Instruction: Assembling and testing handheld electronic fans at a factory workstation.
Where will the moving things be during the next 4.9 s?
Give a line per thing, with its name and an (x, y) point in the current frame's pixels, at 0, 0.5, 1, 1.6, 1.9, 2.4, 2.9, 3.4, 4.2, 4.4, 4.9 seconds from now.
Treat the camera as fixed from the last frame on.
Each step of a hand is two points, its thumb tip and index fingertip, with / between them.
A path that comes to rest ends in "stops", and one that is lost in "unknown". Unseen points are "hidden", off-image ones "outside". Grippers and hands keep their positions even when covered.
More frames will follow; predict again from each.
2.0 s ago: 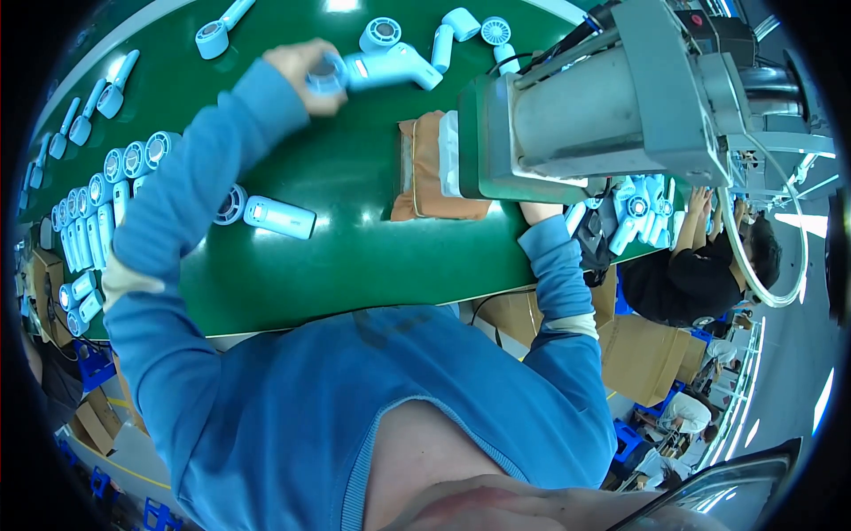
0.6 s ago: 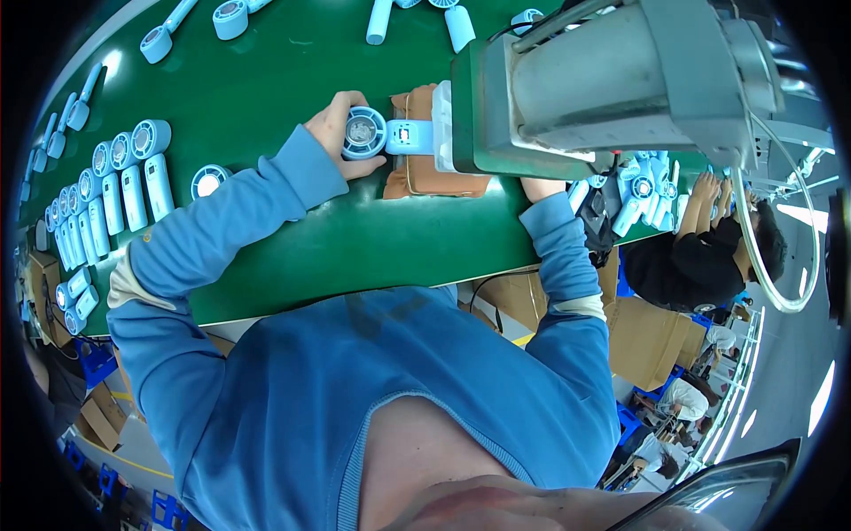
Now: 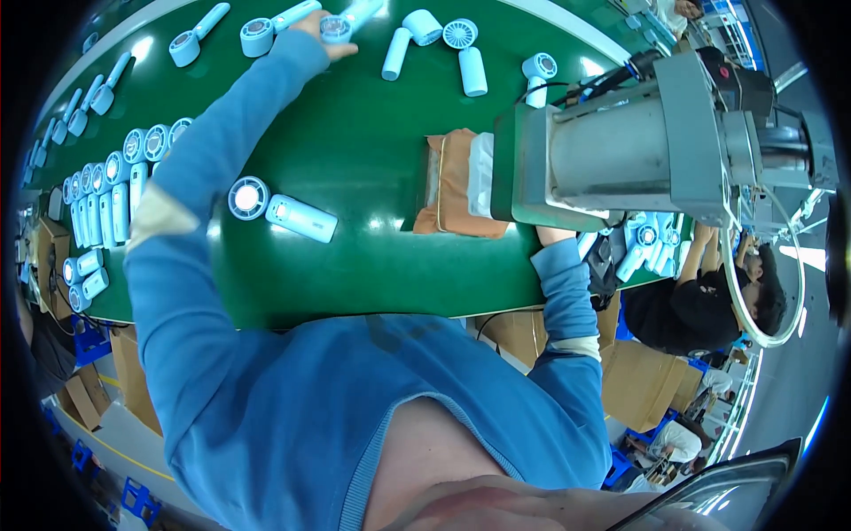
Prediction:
light blue handheld fan: (348, 20) (216, 43) stops
light blue handheld fan: (282, 210) (280, 214) (376, 182) (420, 174) (314, 29) (252, 36) stops
light blue handheld fan: (467, 56) (467, 56) (467, 56) (467, 56) (467, 56) (467, 56) (307, 181) (326, 201) (422, 168) (425, 175) (318, 24)
left hand: (347, 57)/(336, 21) (245, 236)/(254, 173) (343, 200)/(334, 148) (400, 194)/(409, 145) (326, 69)/(304, 35) (291, 68)/(274, 48) (314, 212)/(315, 189) (279, 200)/(304, 155) (400, 190)/(405, 140) (398, 192)/(416, 141) (306, 18)/(286, 18)
right hand: (529, 196)/(544, 180) (533, 182)/(547, 165) (534, 193)/(541, 177) (538, 197)/(542, 178) (534, 195)/(542, 176) (537, 188)/(546, 172) (545, 189)/(550, 169) (537, 194)/(541, 175) (539, 194)/(548, 173) (537, 202)/(541, 182) (580, 203)/(565, 182)

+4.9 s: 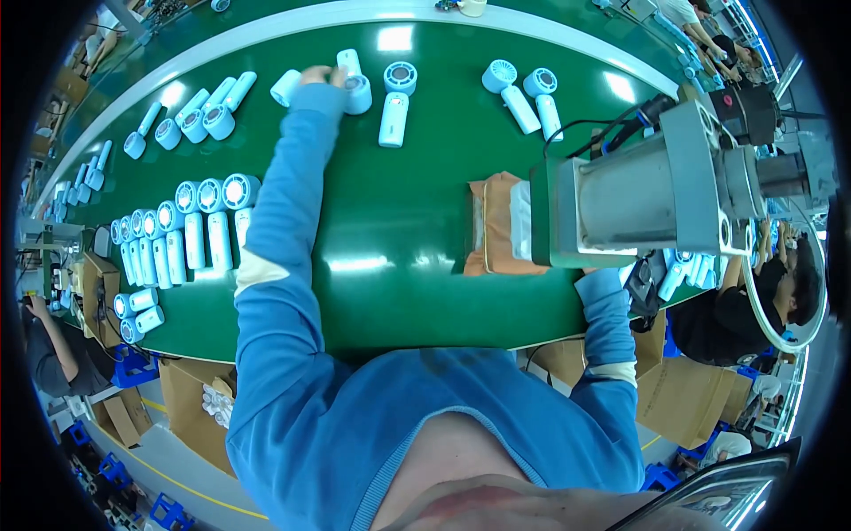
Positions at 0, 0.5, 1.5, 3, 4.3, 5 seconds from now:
light blue handheld fan: (354, 82) (211, 130) stops
light blue handheld fan: (286, 88) (280, 118) (461, 222) (213, 129) stops
light blue handheld fan: (395, 102) (395, 102) (395, 102) (278, 95) (450, 102) (352, 98)
light blue handheld fan: (509, 93) (509, 93) (509, 93) (509, 93) (509, 93) (319, 99)
left hand: (338, 71)/(318, 71) (279, 125)/(261, 97) (446, 235)/(434, 194) (252, 104)/(266, 66) (452, 128)/(427, 96) (274, 100)/(301, 71)
right hand: (618, 225)/(602, 206) (602, 218)/(596, 204) (574, 217)/(580, 200) (609, 220)/(590, 202) (584, 216)/(582, 202) (610, 221)/(590, 203)

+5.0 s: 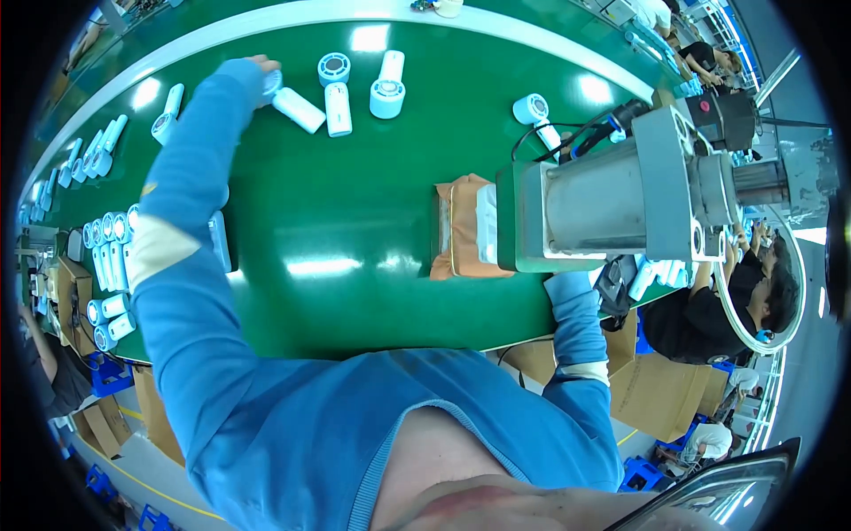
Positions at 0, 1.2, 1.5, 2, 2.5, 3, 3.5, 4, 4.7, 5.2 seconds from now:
light blue handheld fan: (290, 102) (445, 236) (404, 103) (370, 109) stops
light blue handheld fan: (335, 92) (335, 92) (335, 92) (261, 113) (265, 160) (456, 258) (456, 246) (355, 69) (367, 96) (367, 96)
light blue handheld fan: (537, 119) (537, 119) (537, 119) (537, 119) (537, 119) (537, 119) (537, 119) (537, 119) (405, 229) (413, 222)
left hand: (247, 102)/(275, 73) (412, 248)/(426, 203) (411, 125)/(391, 100) (254, 85)/(275, 71) (237, 182)/(222, 138) (415, 244)/(401, 201) (419, 247)/(424, 198) (370, 92)/(359, 57) (374, 237)/(356, 188) (399, 246)/(387, 194)
right hand: (581, 227)/(561, 210) (579, 214)/(549, 195) (597, 222)/(563, 196) (581, 225)/(554, 207) (541, 224)/(549, 205) (548, 229)/(555, 207) (553, 220)/(551, 205) (537, 232)/(544, 216) (546, 222)/(550, 215) (527, 228)/(530, 220)

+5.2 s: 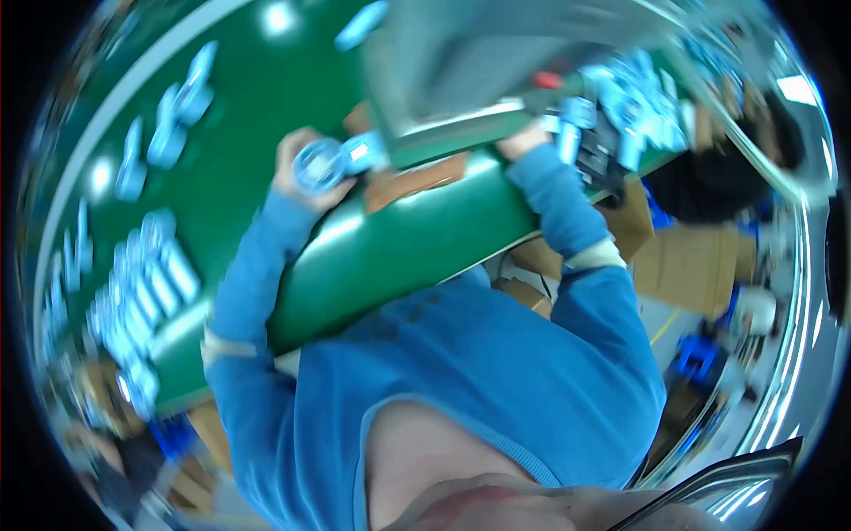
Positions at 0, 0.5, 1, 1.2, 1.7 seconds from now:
light blue handheld fan: (338, 159) (288, 39) (266, 56) stops
light blue handheld fan: (362, 24) (362, 24) (327, 13) (256, 61) (262, 236)
left hand: (338, 188)/(304, 143) (291, 67)/(269, 50) (322, 44)/(309, 23) (313, 68)/(308, 46) (343, 214)/(339, 201)
right hand: (481, 124)/(482, 115) (505, 127)/(510, 118) (504, 128)/(503, 116) (511, 123)/(514, 108) (516, 111)/(512, 97)

